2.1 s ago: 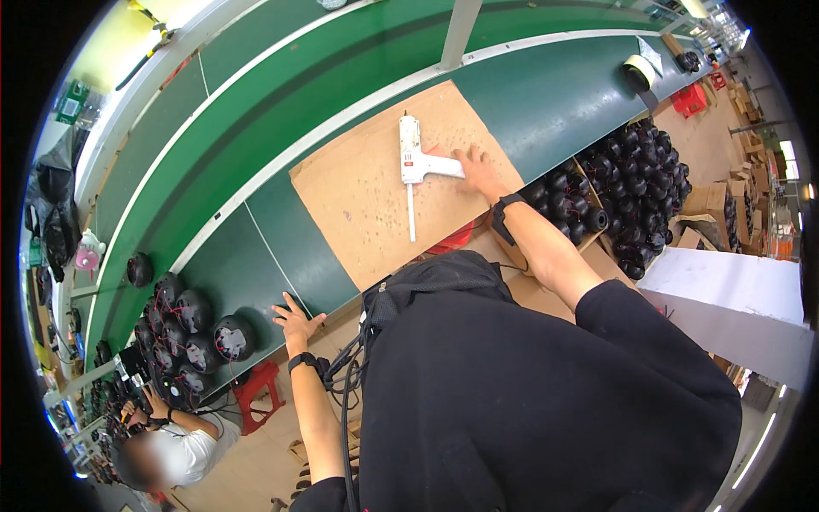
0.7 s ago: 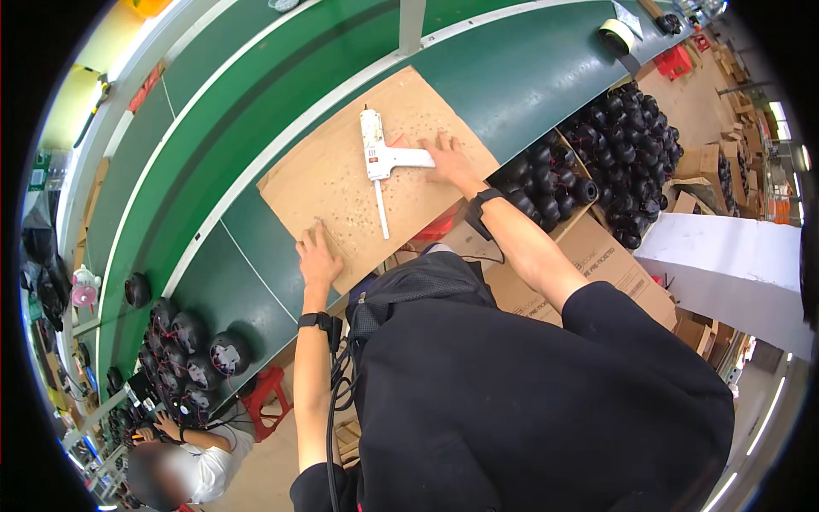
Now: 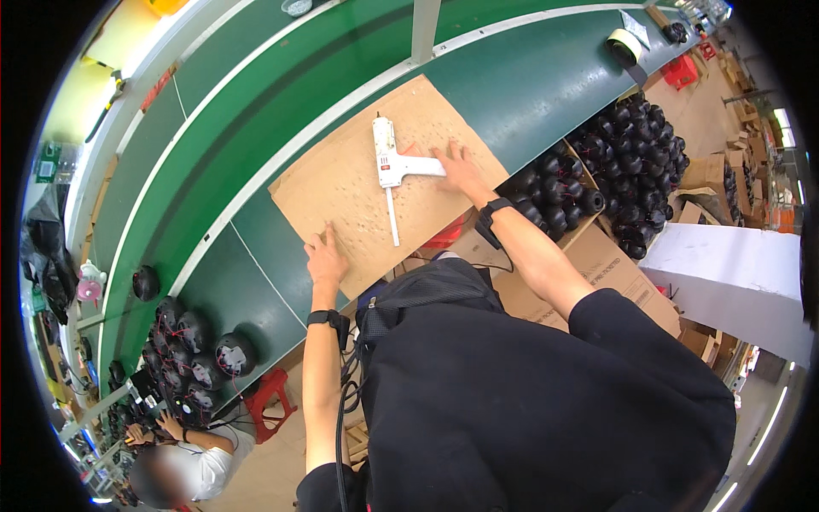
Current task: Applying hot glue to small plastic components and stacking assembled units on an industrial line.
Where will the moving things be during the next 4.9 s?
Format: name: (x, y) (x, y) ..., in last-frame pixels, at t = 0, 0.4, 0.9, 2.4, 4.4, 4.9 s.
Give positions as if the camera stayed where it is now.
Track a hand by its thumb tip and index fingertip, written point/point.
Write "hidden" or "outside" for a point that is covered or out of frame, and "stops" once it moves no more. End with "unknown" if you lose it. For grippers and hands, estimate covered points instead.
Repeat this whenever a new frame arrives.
white hot glue gun: (389, 159) (389, 159) (389, 159) (389, 159) (423, 160) (393, 232)
round black housing with red wires: (146, 283) (146, 283) (146, 283) (146, 283) (230, 222) (325, 236)
left hand: (340, 258)/(330, 223) (334, 255)/(328, 222) (330, 259)/(330, 224) (331, 228)/(319, 237) (244, 238)/(242, 231) (331, 255)/(336, 268)

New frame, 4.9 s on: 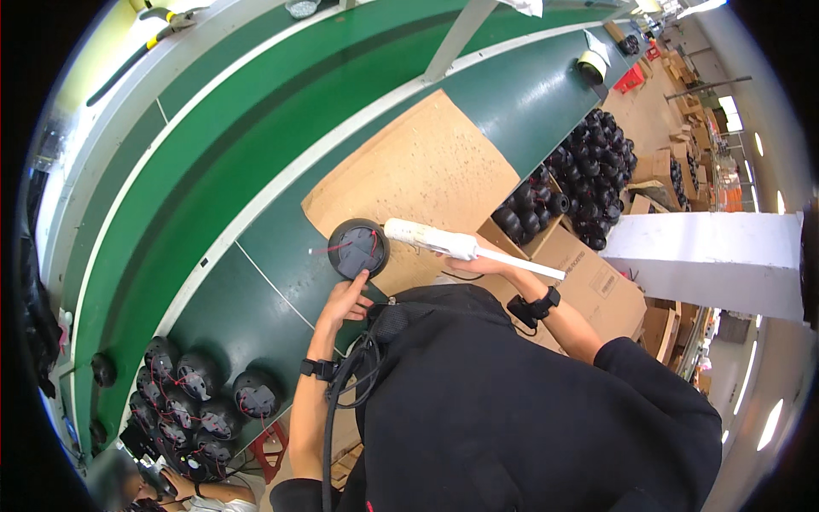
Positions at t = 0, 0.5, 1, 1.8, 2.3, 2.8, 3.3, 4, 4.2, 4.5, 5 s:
white hot glue gun: (442, 242) (407, 279) (398, 285) (398, 285) (398, 284) (397, 284) (415, 294) stops
left hand: (363, 270)/(359, 283) (342, 249)/(344, 243) (336, 233)/(340, 230) (334, 234)/(337, 231) (339, 267)/(341, 264) (333, 248)/(335, 247) (365, 242)/(368, 230) (369, 236)/(370, 231) (370, 235)/(370, 230) (364, 244)/(365, 240) (351, 283)/(353, 277)
right hand: (447, 262)/(433, 247) (419, 298)/(413, 279) (409, 297)/(409, 281) (409, 297)/(409, 280) (409, 294)/(408, 280) (408, 294)/(408, 281) (426, 306)/(424, 291) (426, 308)/(431, 293) (424, 307)/(430, 293) (429, 308)/(435, 297) (433, 310)/(434, 297)

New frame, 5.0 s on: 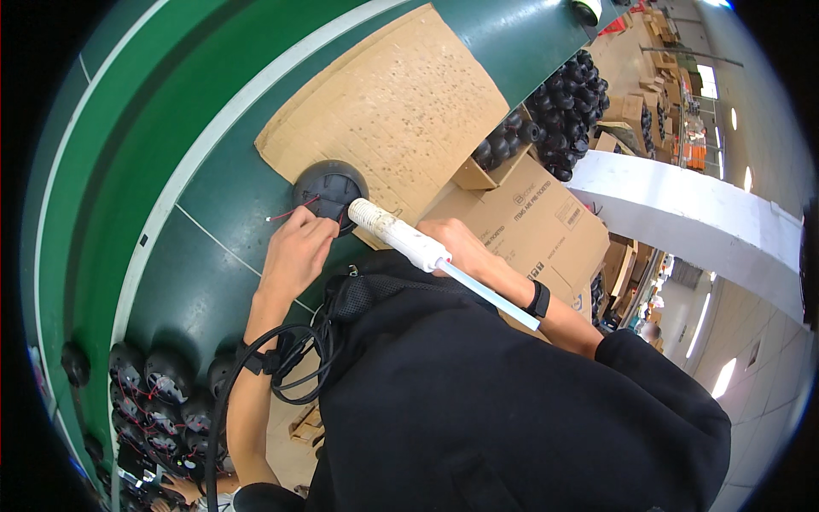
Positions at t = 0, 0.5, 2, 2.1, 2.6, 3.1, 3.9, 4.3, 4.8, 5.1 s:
white hot glue gun: (406, 238) (405, 238) (412, 226) (430, 213) (469, 183) (479, 179) (429, 222) (363, 276) (350, 296) (347, 296)
round black housing with red wires: (74, 364) (74, 364) (74, 364) (74, 364) (74, 364) (69, 332) (280, 279) (279, 297) (285, 299) (285, 299)
left hand: (328, 240)/(332, 233) (329, 229)/(331, 222) (299, 190)/(282, 159) (299, 210)/(285, 184) (88, 294)/(80, 310) (82, 320)/(73, 330) (301, 303)/(300, 292) (287, 308)/(280, 295) (260, 256)/(260, 249) (260, 256)/(259, 251)
right hand: (425, 261)/(426, 246) (420, 259)/(426, 246) (420, 246)/(424, 240) (429, 243)/(430, 231) (475, 220)/(464, 199) (475, 212)/(467, 194) (425, 250)/(417, 232) (389, 286)/(366, 273) (373, 293)/(355, 281) (368, 294)/(353, 280)

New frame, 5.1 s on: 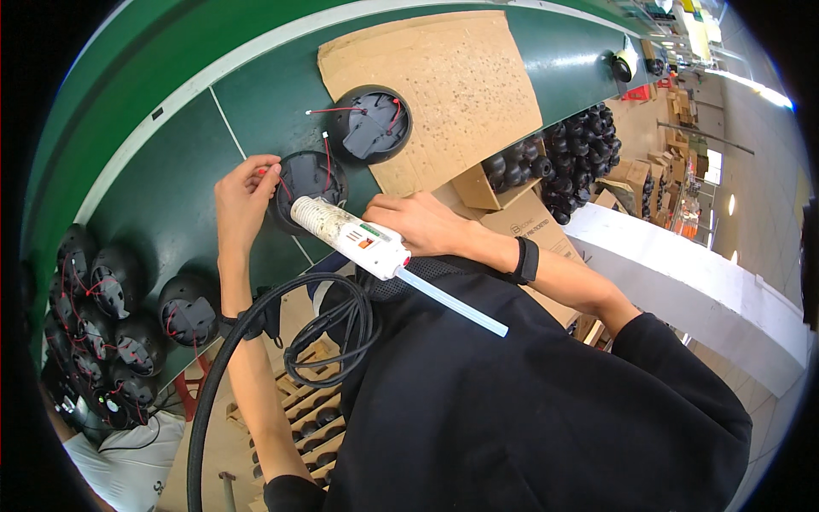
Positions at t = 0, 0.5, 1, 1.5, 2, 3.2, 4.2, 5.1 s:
white hot glue gun: (357, 238) (354, 237) (358, 237) (356, 234) (362, 234) (385, 234) (392, 229) (387, 239)
left hand: (277, 167)/(277, 163) (278, 168)/(277, 163) (266, 216)/(265, 207) (278, 230)/(278, 224) (274, 225)/(274, 220) (337, 164)/(332, 163) (294, 209)/(293, 201) (302, 244)/(276, 167)
right hand: (380, 243)/(370, 222) (378, 245)/(375, 222) (381, 247)/(381, 223) (383, 241)/(374, 218) (388, 241)/(379, 219) (410, 248)/(401, 226) (416, 242)/(411, 221) (410, 252)/(408, 230)

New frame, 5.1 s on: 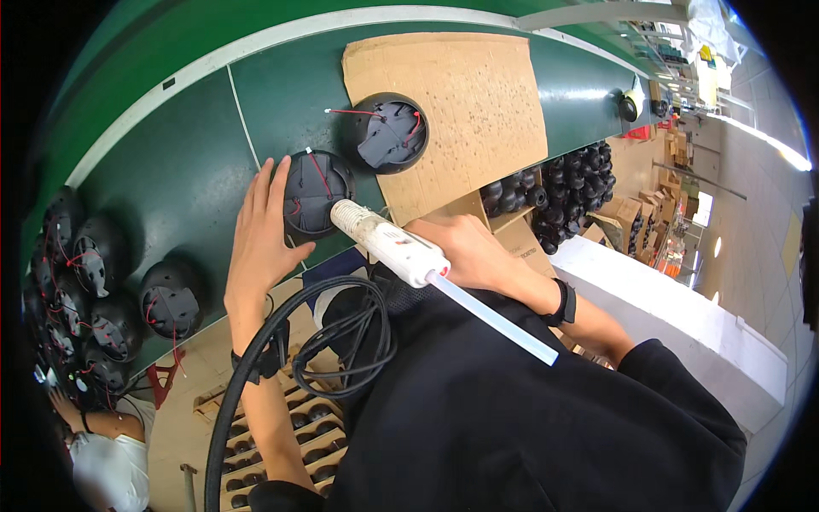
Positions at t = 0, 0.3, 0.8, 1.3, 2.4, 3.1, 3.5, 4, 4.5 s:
white hot glue gun: (397, 247) (400, 206) (486, 102) (496, 119) stops
round black housing with red wires: (386, 133) (386, 133) (386, 133) (386, 133) (303, 503) outside outside hidden hidden
round black housing with red wires: (315, 193) (320, 189) (303, 193) (264, 320) outside outside outside hidden hidden
left hand: (302, 241)/(288, 156) (315, 236)/(286, 155) (314, 242)/(271, 165) (307, 321)/(230, 343) outside outside outside outside (297, 414)/(292, 404)
right hand: (416, 263)/(416, 240) (430, 232)/(429, 218) (488, 125)/(496, 110) (408, 177)/(415, 102) outside unknown

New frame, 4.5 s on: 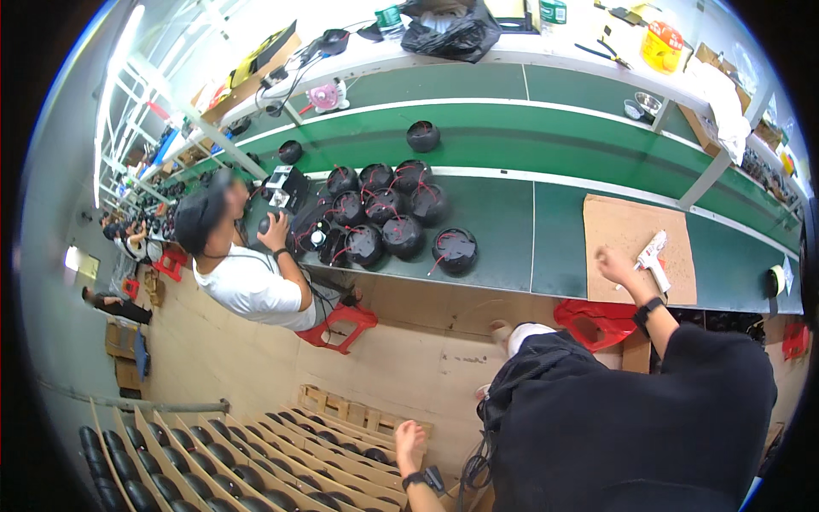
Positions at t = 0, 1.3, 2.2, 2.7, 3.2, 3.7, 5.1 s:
white hot glue gun: (651, 255) (669, 262) (651, 250) (621, 252) (604, 254) (593, 249) (597, 245)
round black housing with red wires: (422, 136) (438, 135) (553, 212) (588, 215) (578, 217) (583, 213) (583, 207)
left hand: (407, 421)/(408, 417) (435, 165)/(418, 149) (556, 243)/(548, 236) (565, 240)/(564, 226) (576, 226)/(578, 223) (577, 227)/(575, 226) (560, 234)/(565, 233)
right hand: (601, 262)/(599, 257) (661, 276)/(660, 281) (644, 279)/(641, 269) (622, 283)/(617, 269) (607, 284)/(608, 271) (599, 284)/(600, 270) (595, 275)/(601, 272)

